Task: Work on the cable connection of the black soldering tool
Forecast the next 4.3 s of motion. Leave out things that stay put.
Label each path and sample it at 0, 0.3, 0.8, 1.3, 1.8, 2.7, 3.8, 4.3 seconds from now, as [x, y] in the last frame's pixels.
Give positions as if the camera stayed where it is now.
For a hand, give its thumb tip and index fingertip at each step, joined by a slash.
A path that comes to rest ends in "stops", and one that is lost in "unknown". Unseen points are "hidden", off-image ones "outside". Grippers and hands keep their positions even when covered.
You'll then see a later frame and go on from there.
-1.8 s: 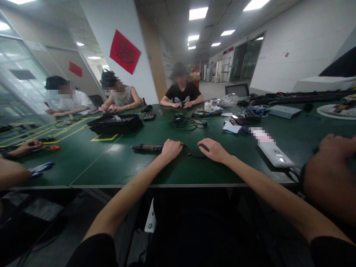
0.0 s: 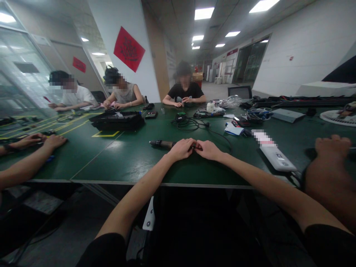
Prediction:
left hand: [192, 149]/[195, 145] [192, 149]/[196, 144] [192, 149]/[198, 142] stops

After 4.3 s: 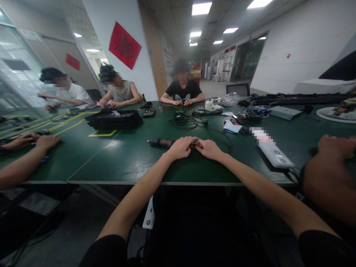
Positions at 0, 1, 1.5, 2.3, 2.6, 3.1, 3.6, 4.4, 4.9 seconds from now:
left hand: [189, 148]/[199, 138] [189, 148]/[199, 139] [189, 148]/[199, 139] [191, 147]/[192, 145] stops

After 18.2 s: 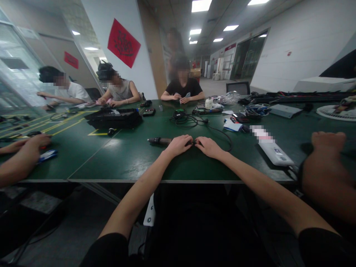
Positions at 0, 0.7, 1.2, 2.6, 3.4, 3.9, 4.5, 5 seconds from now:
black corded soldering tool: [168, 141] [168, 141] [168, 141] [104, 151] [130, 149] [136, 150] [166, 148] [168, 147]
left hand: [191, 145]/[193, 143] [193, 146]/[192, 143] [192, 145]/[193, 143] [140, 138]/[141, 136] [172, 147]/[172, 147] [167, 144]/[166, 145] [168, 145]/[170, 145] [179, 150]/[183, 145]
right hand: [196, 145]/[197, 145] [196, 145]/[197, 144] [196, 144]/[196, 144] [199, 145]/[198, 144] [181, 149]/[177, 142] [181, 147]/[183, 146] [222, 147]/[223, 149] [216, 152]/[212, 148]

